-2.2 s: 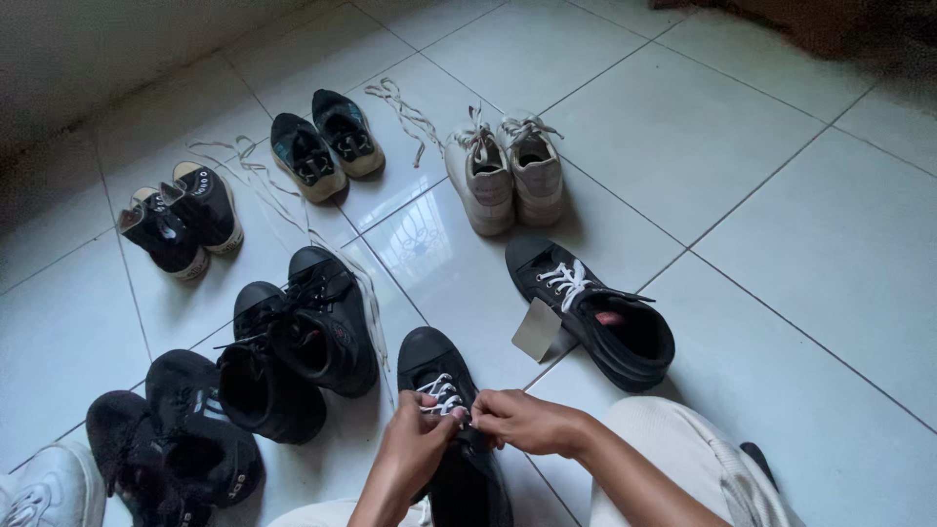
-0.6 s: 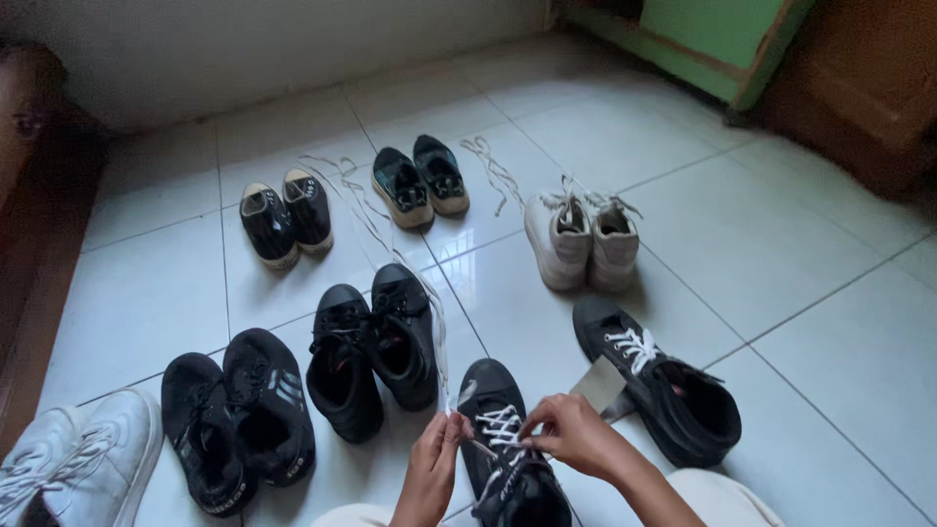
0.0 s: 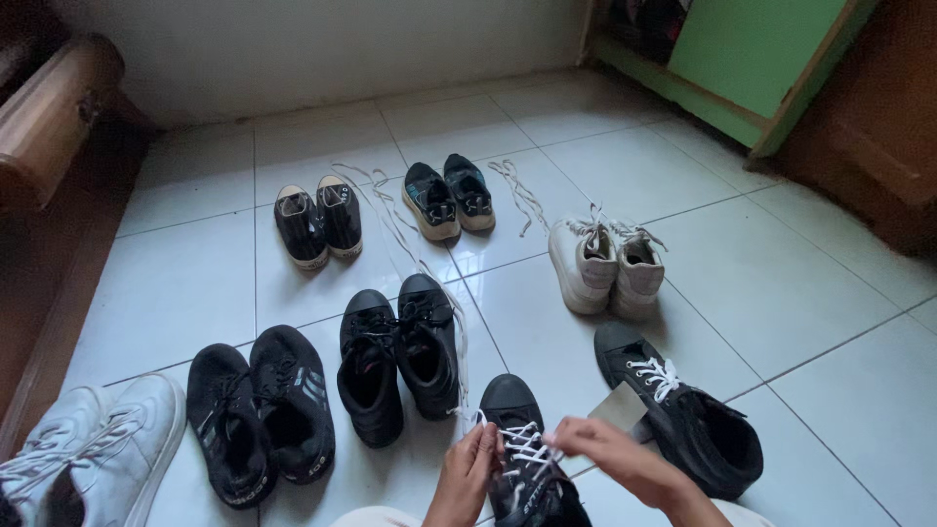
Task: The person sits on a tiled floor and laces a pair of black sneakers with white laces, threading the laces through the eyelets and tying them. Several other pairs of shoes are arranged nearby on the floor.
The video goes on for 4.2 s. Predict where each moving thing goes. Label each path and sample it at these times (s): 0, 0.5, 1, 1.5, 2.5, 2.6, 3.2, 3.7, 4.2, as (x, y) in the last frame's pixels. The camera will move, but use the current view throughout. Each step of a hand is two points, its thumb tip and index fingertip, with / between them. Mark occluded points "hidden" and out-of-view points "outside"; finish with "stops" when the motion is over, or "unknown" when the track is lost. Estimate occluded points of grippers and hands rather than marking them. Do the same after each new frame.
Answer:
left hand: (489, 427)/(500, 453) (547, 411)/(552, 416) (539, 405)/(538, 396) (538, 410)/(542, 381) (523, 476)/(518, 456) (516, 479)/(512, 469) (500, 467)/(508, 465) (527, 432)/(536, 422) (529, 449)/(502, 438)
right hand: (551, 434)/(557, 457) (545, 407)/(535, 414) (546, 377)/(553, 375) (549, 390)/(537, 398) (551, 458)/(548, 447) (554, 463)/(554, 457) (579, 419)/(565, 434) (549, 439)/(554, 418) (539, 440)/(534, 437)

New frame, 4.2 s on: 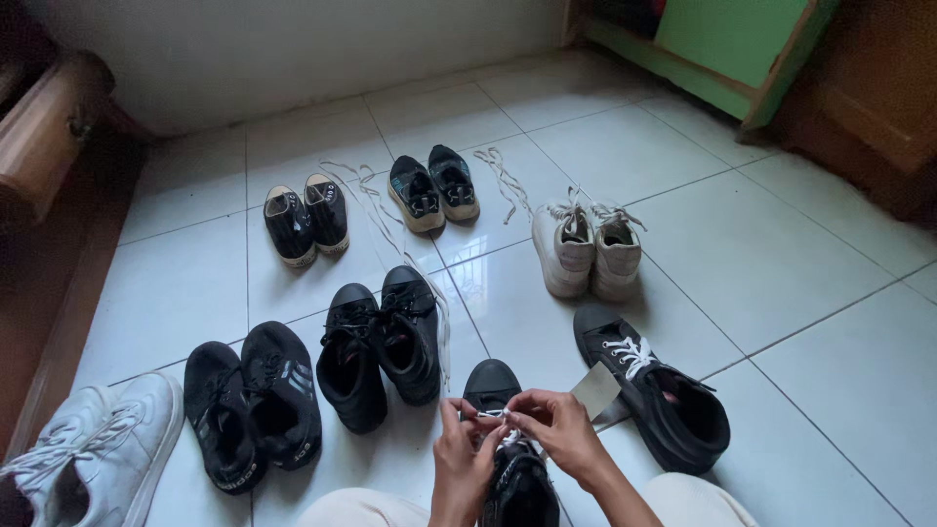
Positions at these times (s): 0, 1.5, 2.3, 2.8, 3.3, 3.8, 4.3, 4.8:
black high-top sneaker with white laces: (509, 448) (502, 434) (652, 292) (651, 242) (679, 247) stops
black high-top sneaker with cardboard tag: (653, 388) (644, 368) (720, 290) (707, 242) (733, 242) stops
white sneaker (right shoe): (615, 250) (615, 250) (615, 250) (615, 250) (607, 227) (607, 236) (628, 257) (628, 257)
black and teal Nike sneaker (left shoe): (414, 193) (414, 193) (414, 193) (414, 193) (414, 193) (414, 193) (393, 168) (424, 227)
black and teal Nike sneaker (right shoe): (452, 183) (452, 183) (452, 183) (452, 183) (452, 183) (452, 183) (431, 154) (464, 220)
long off-white shoelace: (505, 181) (505, 181) (505, 181) (505, 181) (505, 181) (505, 181) (505, 181) (487, 217)
left hand: (501, 424)/(474, 414) (526, 457)/(512, 432) (690, 311)/(674, 273) (694, 236)/(677, 211) (572, 241)/(556, 233) (537, 238)/(513, 225) (459, 174)/(435, 149) (478, 248)/(461, 224)
right hand: (510, 414)/(507, 413) (632, 422)/(650, 360) (730, 310)/(749, 276) (729, 238)/(737, 207) (594, 244)/(605, 224) (575, 225)/(581, 206) (469, 191)/(485, 158) (489, 254)/(491, 245)

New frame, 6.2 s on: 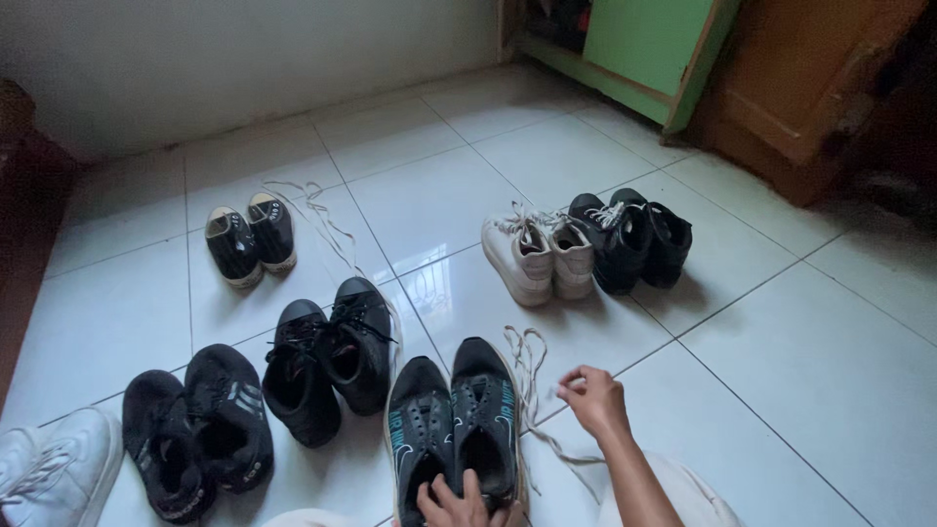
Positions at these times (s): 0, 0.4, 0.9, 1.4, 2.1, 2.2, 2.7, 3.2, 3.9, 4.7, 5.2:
black and teal Nike sneaker (left shoe): (420, 439) (424, 415) stops
black and teal Nike sneaker (right shoe): (485, 422) (488, 404) stops
long off-white shoelace: (533, 392) (533, 379) (528, 372) (536, 379) (530, 382) (530, 379) (525, 374) (530, 372) stops
left hand: (511, 507)/(471, 470) (506, 432)/(467, 386) (491, 373)/(494, 385) (460, 341)/(467, 350) (456, 354)/(466, 338) (468, 354)/(476, 344) (444, 351)/(447, 350) (462, 358)/(462, 356) (472, 377)/(470, 373) (482, 381)/(478, 374) (478, 385)/(476, 374)
right hand: (558, 394)/(562, 387) (540, 375)/(534, 373) (524, 363)/(519, 358) (562, 389)/(572, 374) (532, 450)/(532, 444) (541, 470)/(536, 454) (534, 445)/(528, 433) (546, 440)/(546, 431) (498, 362)/(500, 360) (491, 371)/(494, 368) (488, 364)/(483, 359)

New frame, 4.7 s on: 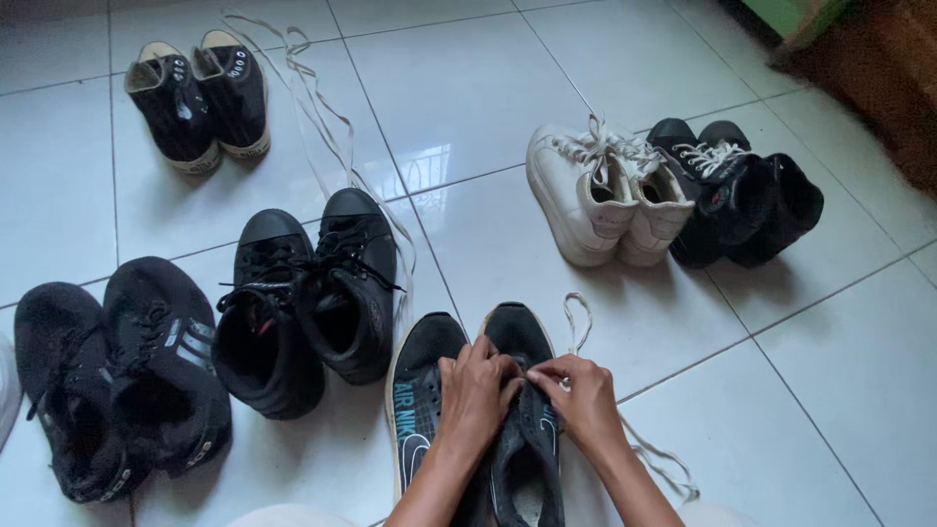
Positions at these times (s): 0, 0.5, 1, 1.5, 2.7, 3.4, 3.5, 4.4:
long off-white shoelace: (577, 369) (577, 367) (580, 372) (582, 375) (605, 401) (612, 413) (610, 413) (603, 418)
left hand: (519, 388)/(514, 376) (514, 397)/(512, 378) (512, 377)/(510, 369) (519, 379)/(509, 371) (521, 391)/(500, 365) (499, 368)/(490, 369) (489, 365)/(483, 361) (512, 402)/(495, 374)
right hand: (532, 375)/(535, 368) (534, 369)/(526, 357) (518, 385)/(518, 361) (528, 374)/(522, 362) (528, 353)/(528, 356) (518, 364)/(522, 363) (513, 373)/(516, 367) (513, 374)/(512, 368)

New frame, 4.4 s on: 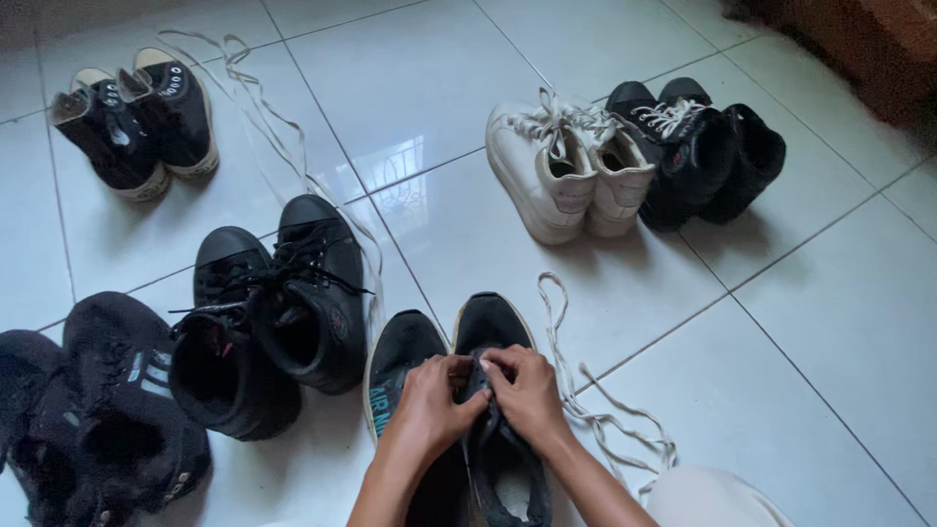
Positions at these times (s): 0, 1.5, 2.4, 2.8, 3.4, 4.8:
black and teal Nike sneaker (right shoe): (501, 408) (498, 406) (497, 402) (495, 398) stops
left hand: (486, 391)/(468, 365) (478, 389)/(465, 370) (462, 360)/(461, 353) (460, 364)/(457, 358) (462, 350)/(462, 345) (457, 347)/(459, 345)

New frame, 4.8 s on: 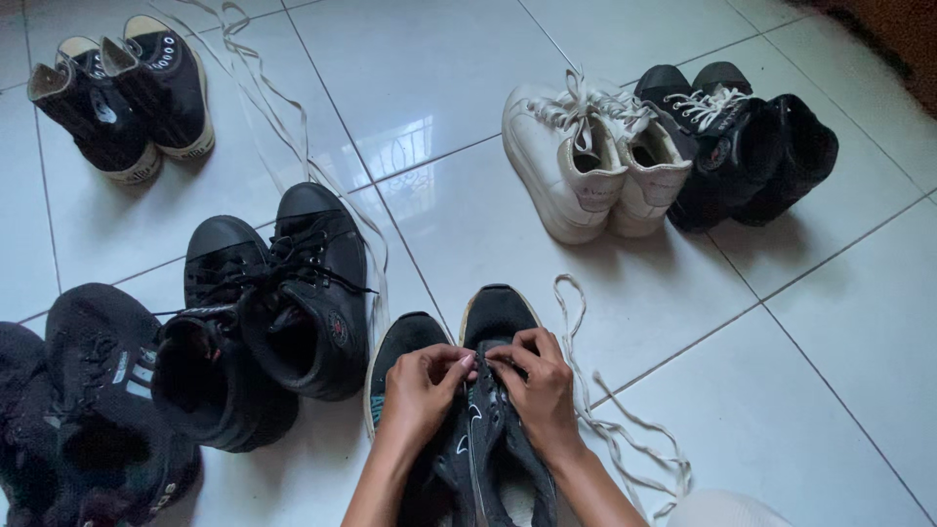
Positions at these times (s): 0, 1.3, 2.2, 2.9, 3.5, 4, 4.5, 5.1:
long off-white shoelace: (591, 403) (589, 397) (588, 396) (588, 393) (584, 368) (526, 408) (543, 443) (485, 416)
left hand: (467, 358)/(468, 354) (474, 363)/(472, 355) (469, 352)/(462, 353) (479, 353)/(472, 348) (431, 325)/(434, 329) (282, 344)/(316, 336) (402, 357)/(430, 365) (365, 312)/(412, 298)
right hand: (494, 363)/(498, 353) (496, 368)/(498, 352) (492, 369)/(490, 343) (494, 362)/(494, 347) (497, 355)/(530, 321) (532, 388)/(577, 413) (553, 391)/(510, 400) (541, 305)/(518, 310)

